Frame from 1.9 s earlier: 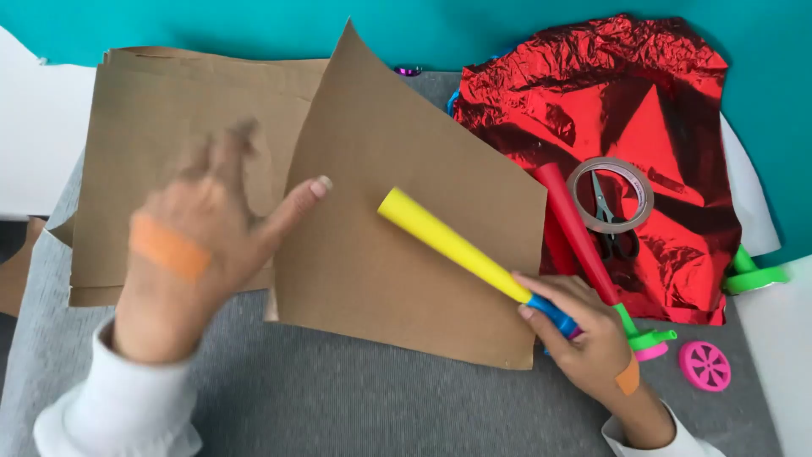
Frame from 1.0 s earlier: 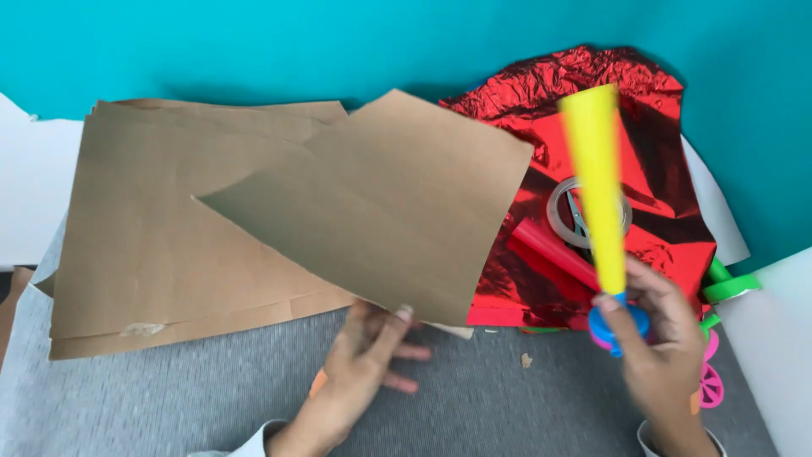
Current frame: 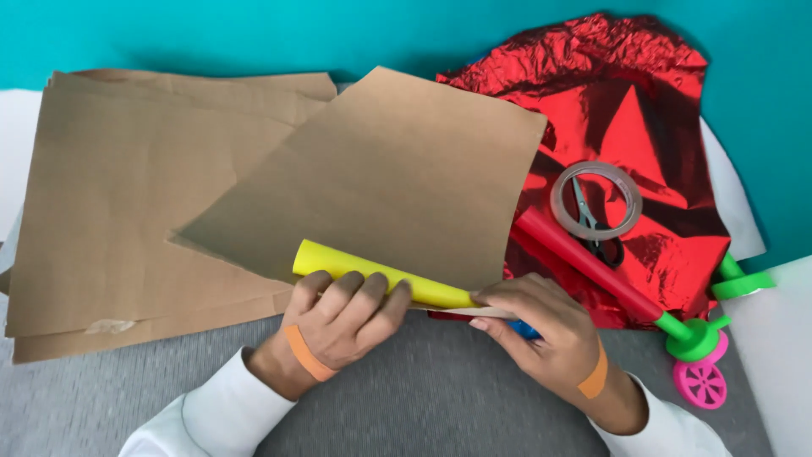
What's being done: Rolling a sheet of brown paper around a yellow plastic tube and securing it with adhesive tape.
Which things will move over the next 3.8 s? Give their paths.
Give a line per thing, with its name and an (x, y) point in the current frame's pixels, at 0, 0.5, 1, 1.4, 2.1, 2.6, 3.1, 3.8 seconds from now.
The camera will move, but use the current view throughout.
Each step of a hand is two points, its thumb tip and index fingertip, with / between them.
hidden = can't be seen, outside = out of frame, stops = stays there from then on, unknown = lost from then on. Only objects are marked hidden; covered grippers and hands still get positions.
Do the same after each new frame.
brown paper sheet: (381, 184) (412, 233) (418, 237) (391, 249) (378, 238) (381, 230) (378, 220) (390, 229)
yellow plastic tube with blue and pink cap: (400, 282) (445, 365) (393, 363) (382, 365) (360, 339) (345, 335) (385, 345) (414, 356)
left hand: (389, 290)/(404, 281) (454, 382)/(421, 346) (461, 392)/(488, 353) (444, 358)/(504, 351) (458, 345)/(465, 328) (458, 345)/(462, 315) (461, 352)/(477, 328) (446, 367)/(444, 334)
right hand: (476, 324)/(482, 302) (506, 401)/(499, 371) (522, 398)/(520, 374) (509, 385)/(513, 362) (492, 361)/(495, 333) (491, 337)/(493, 314) (503, 351)/(489, 326) (510, 380)/(507, 355)

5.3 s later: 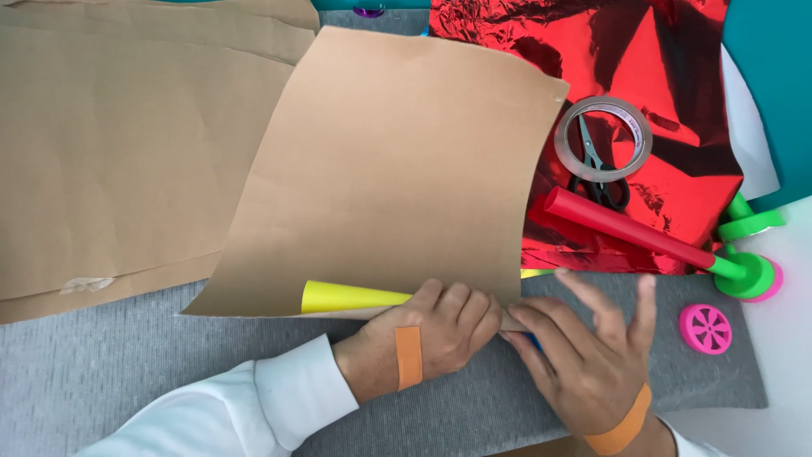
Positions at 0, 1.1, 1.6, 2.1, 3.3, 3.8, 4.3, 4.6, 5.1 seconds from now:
brown paper sheet: (387, 178) (380, 190) (382, 191) (387, 182) (386, 171) (383, 192) (376, 200) stops
yellow plastic tube with blue and pink cap: (387, 300) (535, 338) (319, 293) (548, 327) (549, 338) (542, 335) (552, 348) (533, 358) (515, 349)
left hand: (479, 312)/(485, 296) (496, 311)/(473, 305) (497, 313)/(491, 304) (511, 299)/(481, 303) (523, 305)/(506, 304) (513, 299)/(498, 298) (523, 312)/(507, 291) (513, 317)/(478, 310) (490, 296)/(479, 304)
right hand: (512, 323)/(517, 306) (499, 342)/(517, 295) (516, 328)/(517, 312) (512, 339)/(512, 312) (513, 337)/(519, 303) (517, 341)/(533, 308) (523, 346)/(527, 312) (505, 347)/(512, 322) (504, 333)/(509, 311)

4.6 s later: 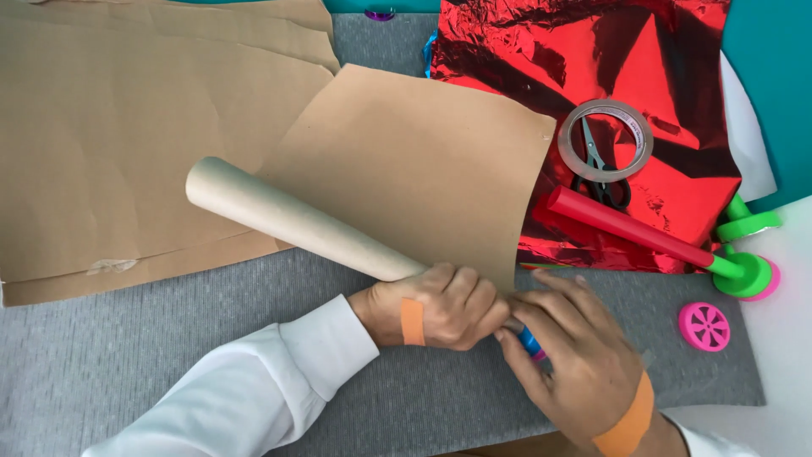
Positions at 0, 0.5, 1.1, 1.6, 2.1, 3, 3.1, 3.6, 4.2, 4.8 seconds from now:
brown paper sheet: (387, 190) (382, 193) (386, 201) (385, 201) (379, 200) outside outside (448, 16) (509, 18) (507, 29)
yellow plastic tube with blue and pink cap: (532, 343) (514, 336) (526, 362) (529, 355) (543, 315) (600, 126) (610, 94) (483, 169) (500, 157) (474, 183)
left hand: (513, 304)/(479, 297) (491, 284)/(479, 292) (494, 303)/(471, 314) (500, 296)/(485, 308) (482, 289)/(465, 300) (577, 88)/(498, 40) (523, 65)/(499, 49) (468, 88)/(450, 95) (485, 89)/(466, 83) (491, 90)/(486, 87)
right hand: (505, 333)/(512, 309) (503, 321)/(509, 298) (499, 350)/(507, 319) (503, 343)/(510, 314) (490, 329)/(493, 309) (560, 96)/(569, 59) (534, 93)/(542, 58) (473, 119)/(479, 109) (457, 141)/(477, 127) (474, 137)/(477, 132)

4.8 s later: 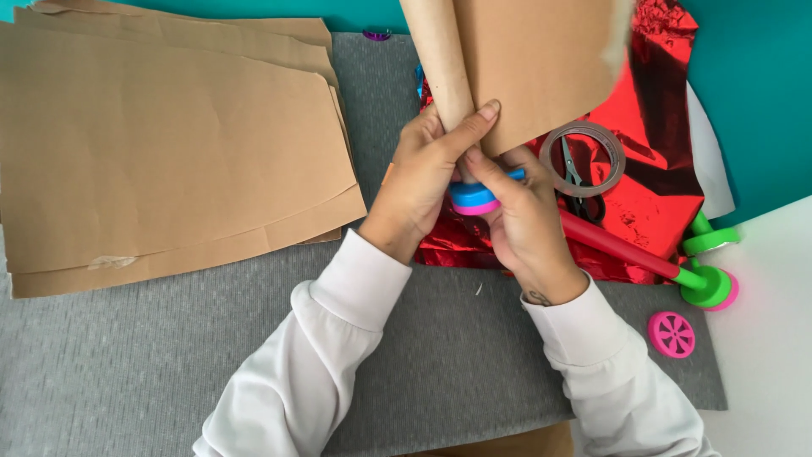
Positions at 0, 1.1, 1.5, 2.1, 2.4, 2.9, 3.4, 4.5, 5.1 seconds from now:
brown paper sheet: (507, 61) (521, 67) (518, 67) (506, 70) (518, 65) (485, 60) (484, 56) (461, 91) (471, 55)
yellow plastic tube with blue and pink cap: (473, 196) (486, 209) (487, 214) (500, 229) (496, 219) (510, 265) (491, 237) (488, 247) (481, 251)
left hand: (493, 112)/(487, 110) (492, 108)/(489, 112) (492, 109)/(495, 121) (489, 107)/(515, 103) (503, 104)/(508, 96) (478, 99)/(542, 93) (501, 89)/(525, 90) (462, 55)/(501, 62) (513, 40)/(525, 62)
right hand: (475, 153)/(477, 150) (500, 161)/(465, 159) (496, 161)/(461, 168) (522, 168)/(467, 168) (505, 164)/(477, 158) (535, 198)/(477, 173) (504, 181)/(477, 166) (500, 186)/(471, 173) (513, 189)/(447, 182)

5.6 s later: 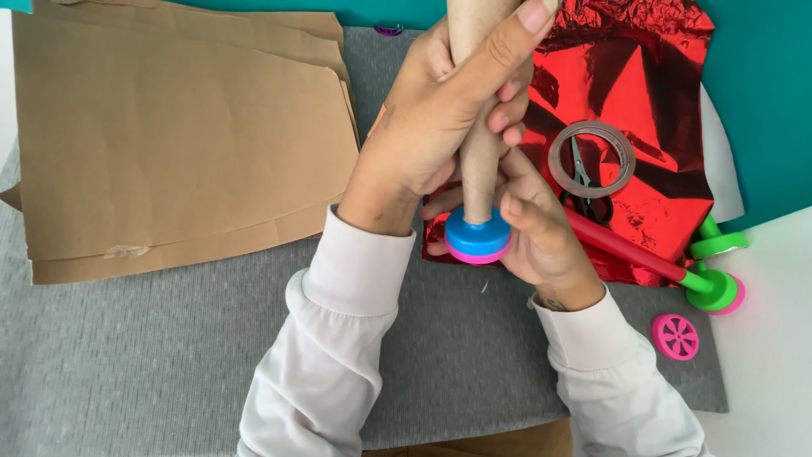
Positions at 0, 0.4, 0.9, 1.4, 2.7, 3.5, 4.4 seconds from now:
brown paper sheet: (478, 51) (475, 49) (467, 47) (476, 35) (499, 56) (410, 54) (378, 81)
yellow plastic tube with blue and pink cap: (477, 236) (489, 240) (494, 256) (473, 229) (469, 286) (445, 258) (451, 288)
left hand: (532, 25)/(532, 52) (522, 42)/(530, 58) (478, 45)/(501, 82) (532, 22)/(520, 70) (540, 53)/(552, 89) (474, 102)/(466, 115) (447, 133)/(441, 153)
right hand: (505, 203)/(464, 138) (495, 175)/(462, 169) (503, 188)/(458, 190) (466, 216)/(468, 175) (451, 247)/(444, 271) (435, 240)/(450, 234) (426, 266)/(409, 240)

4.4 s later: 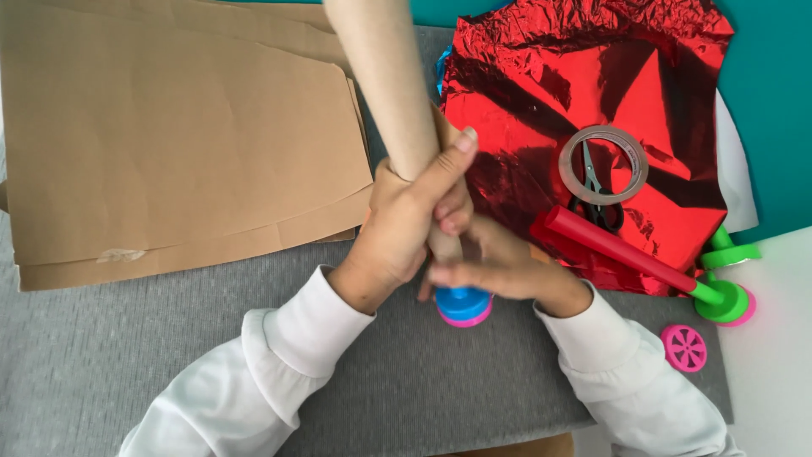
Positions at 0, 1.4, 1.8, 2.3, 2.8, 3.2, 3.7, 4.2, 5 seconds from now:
brown paper sheet: (393, 89) (364, 108) (366, 104) (292, 97) (313, 107) (335, 108) (315, 114) (387, 118) (340, 120)
yellow plastic tube with blue and pink cap: (463, 303) (491, 303) (487, 293) (484, 236) (478, 249) (482, 254) (471, 277) (477, 300) (452, 275)
left hand: (464, 145)/(457, 165) (476, 195)/(478, 194) (464, 164)/(468, 179) (396, 116)/(397, 151) (428, 136)/(428, 162) (419, 118)/(427, 135) (411, 147)/(413, 175) (456, 164)/(465, 187) (387, 112)/(386, 156)
right hand: (437, 278)/(420, 250) (451, 281)/(464, 285) (456, 272)/(440, 248) (459, 272)/(450, 201) (446, 238)/(463, 224) (452, 245)/(453, 232) (437, 261)/(450, 228) (445, 272)/(453, 276) (460, 270)/(451, 217)

